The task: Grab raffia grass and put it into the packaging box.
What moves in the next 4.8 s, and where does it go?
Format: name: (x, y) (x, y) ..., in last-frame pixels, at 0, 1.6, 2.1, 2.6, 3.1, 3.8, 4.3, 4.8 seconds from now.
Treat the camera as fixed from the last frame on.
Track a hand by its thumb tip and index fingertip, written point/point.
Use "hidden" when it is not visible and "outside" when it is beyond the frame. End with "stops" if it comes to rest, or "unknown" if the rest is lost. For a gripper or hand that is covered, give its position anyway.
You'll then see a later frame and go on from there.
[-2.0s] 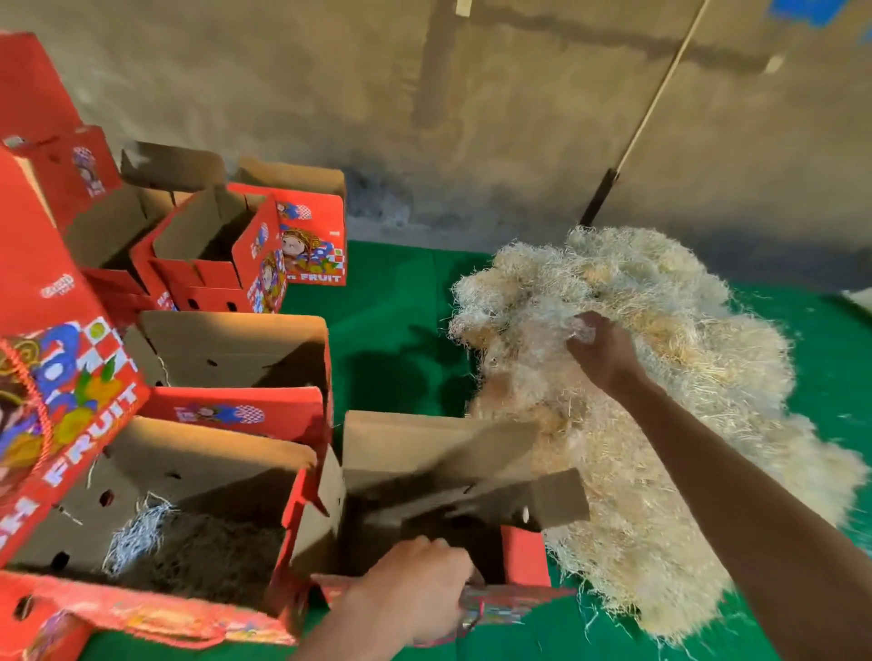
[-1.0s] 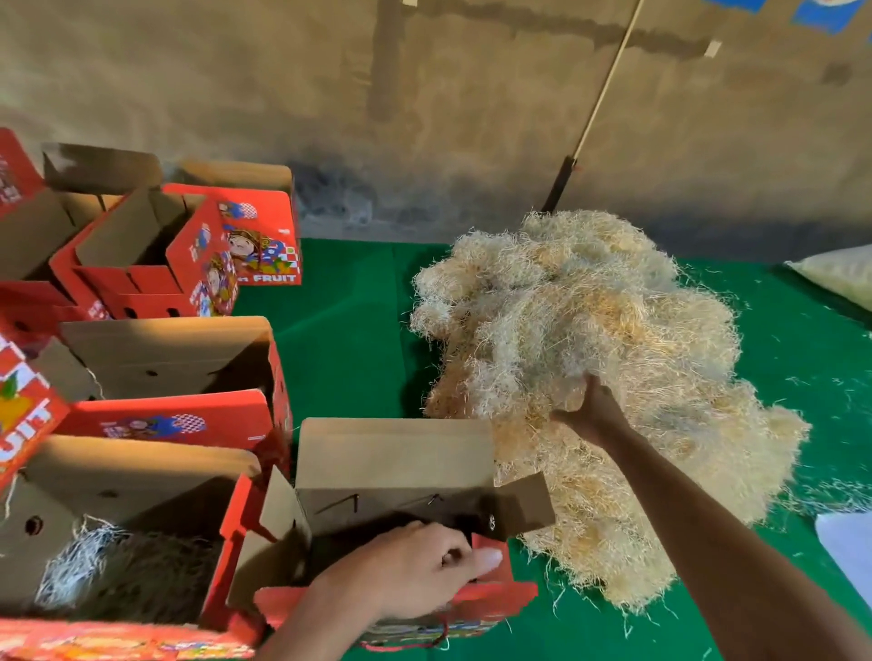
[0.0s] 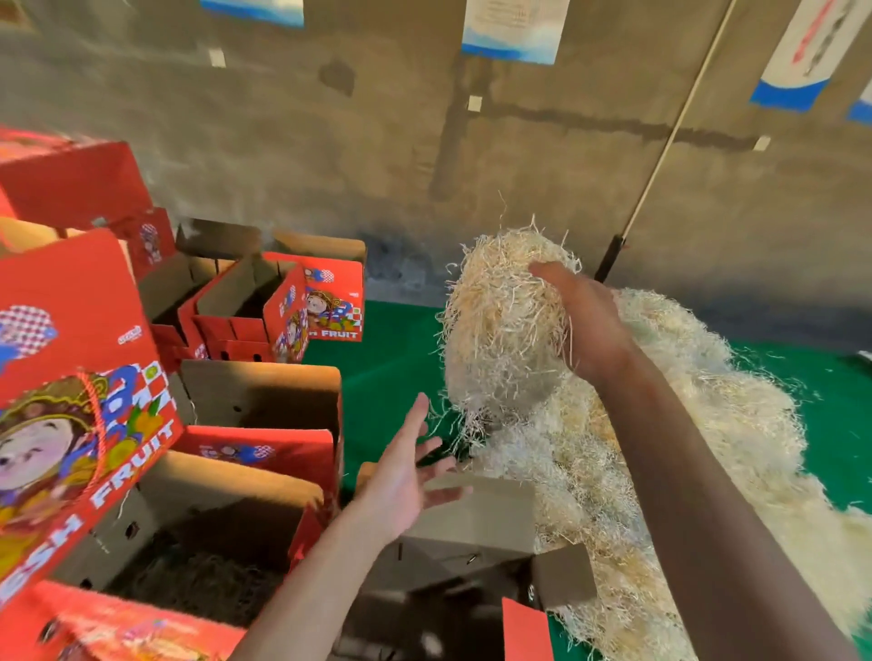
bunch of raffia grass: (507, 327) (454, 437) (413, 430) (439, 443) (422, 462) (430, 463) (443, 505) (437, 485)
left hand: (430, 396)/(438, 419) (365, 429)/(325, 426) (408, 423)/(381, 439) (413, 438)/(398, 440) (311, 431)/(341, 441) (296, 400)/(306, 416) (433, 429)/(390, 441) (378, 416)/(391, 439)
right hand: (525, 262)/(532, 269) (598, 416)/(553, 404) (433, 440)/(450, 418) (473, 421)/(483, 449) (561, 409)/(553, 433) (581, 405)/(559, 425) (469, 417)/(494, 428) (502, 391)/(475, 376)

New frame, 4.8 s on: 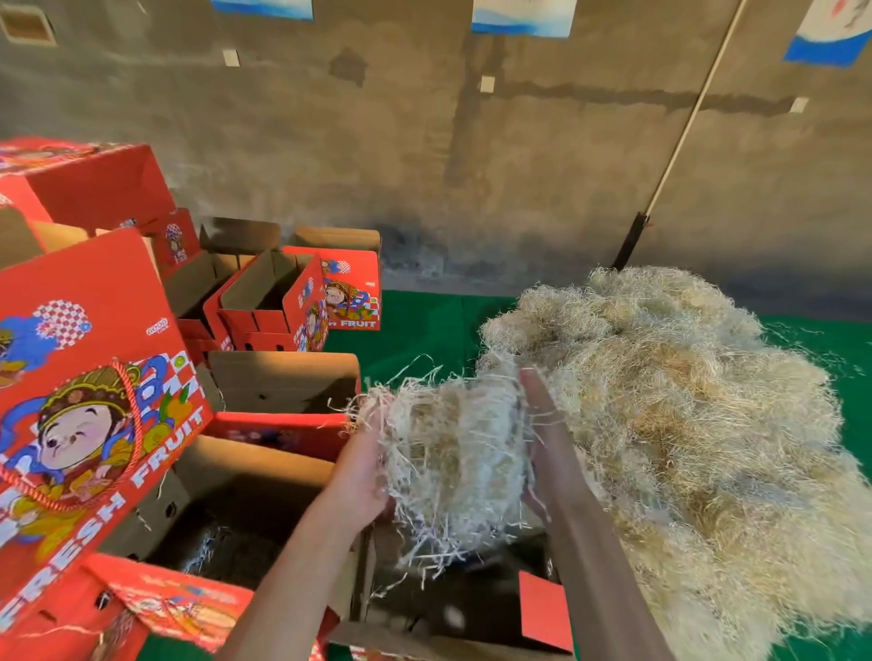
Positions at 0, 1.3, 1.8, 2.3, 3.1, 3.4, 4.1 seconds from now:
bunch of raffia grass: (452, 463) (442, 480) (443, 474) (448, 471) (439, 456) (443, 471) (453, 518)
left hand: (394, 398)/(409, 421) (361, 397)/(365, 404) (414, 410)/(418, 415) (417, 404)/(428, 407) (429, 431)/(405, 435) (333, 404)/(358, 421) (334, 485)/(342, 495)
right hand: (512, 370)/(485, 355) (530, 403)/(510, 452) unknown

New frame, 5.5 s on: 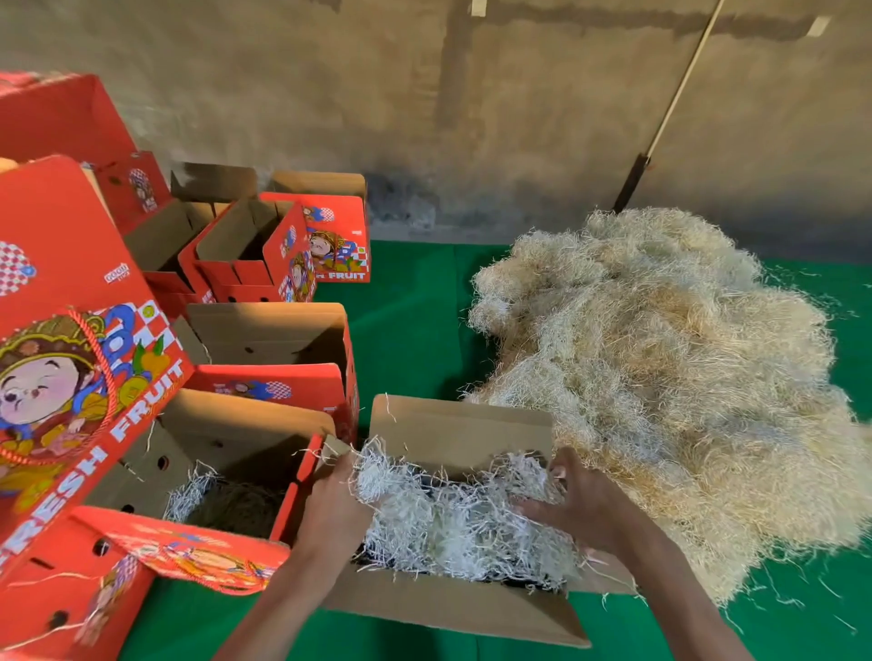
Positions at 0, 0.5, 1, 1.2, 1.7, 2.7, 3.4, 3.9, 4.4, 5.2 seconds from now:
bunch of raffia grass: (456, 518) (454, 521) (461, 504) (462, 501) (470, 508) (448, 543) (442, 559) (439, 557) (440, 554) (436, 562)
left hand: (379, 495)/(350, 450) (447, 494)/(432, 455) (466, 478)/(444, 452) (452, 475)/(435, 446) (433, 491)/(410, 462) (378, 546)/(375, 544) (402, 563)/(409, 540) (393, 558)/(392, 542) (392, 569)/(393, 555) (384, 558)/(396, 533)
right hand: (517, 509)/(544, 461) (501, 491)/(513, 499) (507, 476)/(505, 485) (513, 475)/(515, 478) (546, 488)/(557, 503) (502, 567)/(503, 558) (467, 579)/(476, 554) (478, 561)/(485, 528) (482, 545)/(475, 527) (495, 566)/(474, 516)

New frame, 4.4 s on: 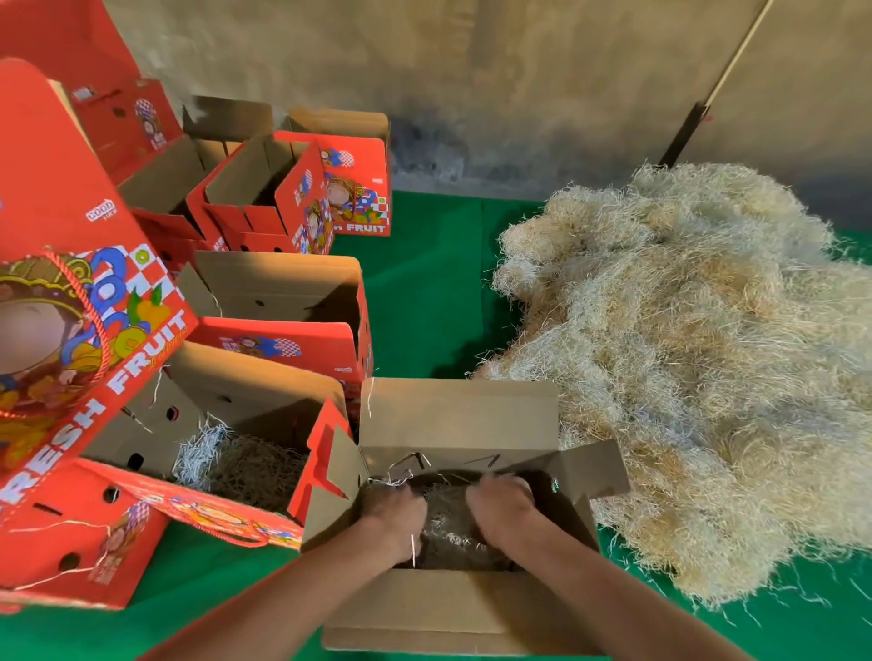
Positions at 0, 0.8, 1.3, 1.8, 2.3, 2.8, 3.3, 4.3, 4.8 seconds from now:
left hand: (400, 536)/(401, 521) (392, 523)/(406, 499) (403, 544)/(427, 509) (394, 538)/(395, 521) (420, 561)/(404, 558) (403, 538)/(402, 530) (420, 531)/(426, 510) (411, 505)/(404, 503) (425, 545)/(410, 536)
right hand: (494, 520)/(488, 501) (506, 541)/(487, 488) (487, 543)/(478, 517) (516, 558)/(513, 531) (475, 567)/(476, 560) (506, 530)/(499, 511) (500, 507)/(481, 499) (482, 536)/(483, 536) (498, 527)/(489, 504)

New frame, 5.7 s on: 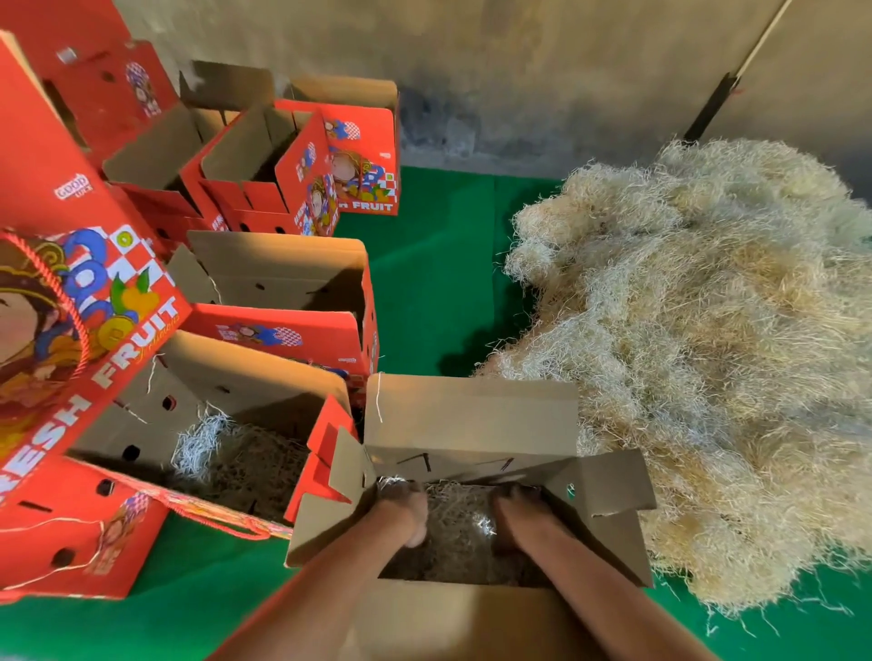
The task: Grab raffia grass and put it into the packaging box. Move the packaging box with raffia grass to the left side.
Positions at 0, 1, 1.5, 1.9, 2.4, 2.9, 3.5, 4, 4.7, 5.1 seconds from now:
red cardboard fruit box: (466, 511) (493, 519) (494, 494) (439, 518) (388, 482) (297, 457) (227, 428) stops
bunch of raffia grass: (456, 534) (217, 417) stops
red cardboard fruit box: (270, 177) (270, 177) (270, 177) (270, 177) (270, 177) (270, 177) (270, 177) (270, 177) (262, 177) (311, 164)
left hand: (411, 529)/(410, 506) (472, 432)/(446, 424) (475, 400)/(447, 411) (426, 423)/(395, 430) (383, 398)/(360, 403) (286, 363)/(288, 367) (287, 331)/(281, 336) (278, 208)/(276, 200) (301, 179)/(290, 180) (290, 147)/(291, 165)
right hand: (508, 528)/(505, 496) (580, 440)/(587, 418) (624, 422)/(632, 421) (568, 460)/(567, 461) (512, 442)/(513, 448) (411, 410)/(414, 418) (368, 349)/(360, 362) (326, 205)/(319, 206) (327, 172)/(323, 172) (369, 172)/(365, 173)

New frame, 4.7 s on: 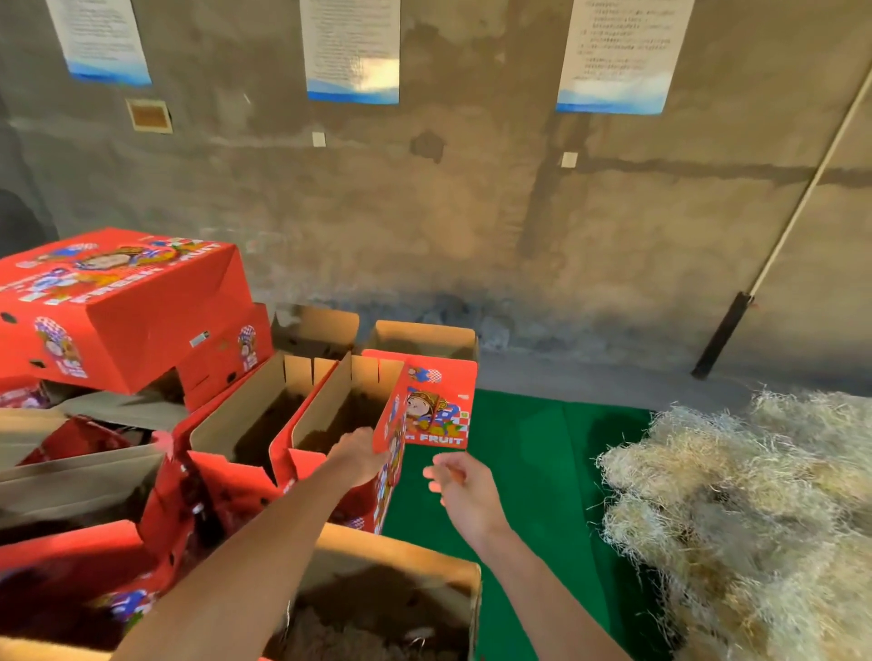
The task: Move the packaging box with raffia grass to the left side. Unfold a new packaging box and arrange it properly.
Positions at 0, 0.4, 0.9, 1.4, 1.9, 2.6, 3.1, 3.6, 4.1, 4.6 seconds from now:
red cardboard fruit box: (349, 436) (411, 438) (695, 495) outside outside outside outside outside outside outside
left hand: (394, 450)/(380, 445) (396, 429)/(396, 449) (606, 531)/(584, 537) outside outside outside outside outside outside outside
right hand: (438, 465)/(432, 462) (491, 474)/(486, 474) outside/(862, 506) outside outside outside outside outside outside outside

